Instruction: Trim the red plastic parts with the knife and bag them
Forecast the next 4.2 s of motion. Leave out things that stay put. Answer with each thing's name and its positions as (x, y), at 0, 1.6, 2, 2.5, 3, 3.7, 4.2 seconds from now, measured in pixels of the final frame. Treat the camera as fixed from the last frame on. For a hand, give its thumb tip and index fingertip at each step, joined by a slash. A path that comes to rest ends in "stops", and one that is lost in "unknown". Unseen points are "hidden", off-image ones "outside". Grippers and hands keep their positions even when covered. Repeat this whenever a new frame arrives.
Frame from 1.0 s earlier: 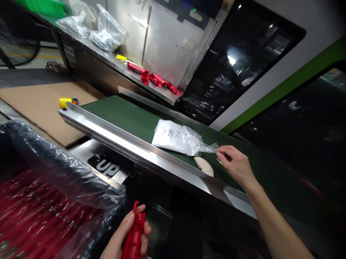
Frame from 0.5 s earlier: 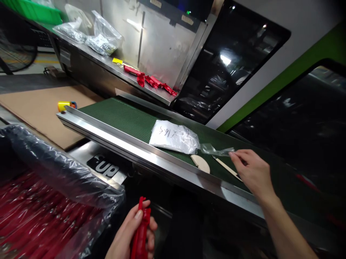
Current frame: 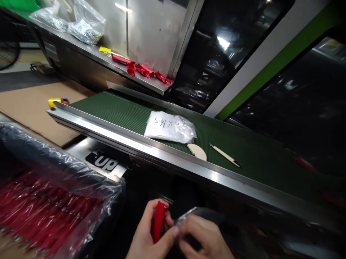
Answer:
red plastic part: (159, 221) (132, 220) (163, 222) (173, 220) (186, 236) (202, 228) (188, 240)
small clear plastic bag: (195, 214) (154, 217) (183, 224) (198, 212) (189, 207) (177, 201) (184, 205)
left hand: (181, 225)/(170, 209) (147, 210)/(138, 204) (169, 221)/(166, 203) (173, 220)/(175, 203) (172, 234)/(180, 203) (171, 209)/(169, 214) (174, 213)/(174, 220)
right hand: (178, 233)/(182, 243) (189, 152)/(185, 145) (180, 226)/(176, 231) (191, 229)/(183, 224) (197, 235)/(192, 236) outside outside

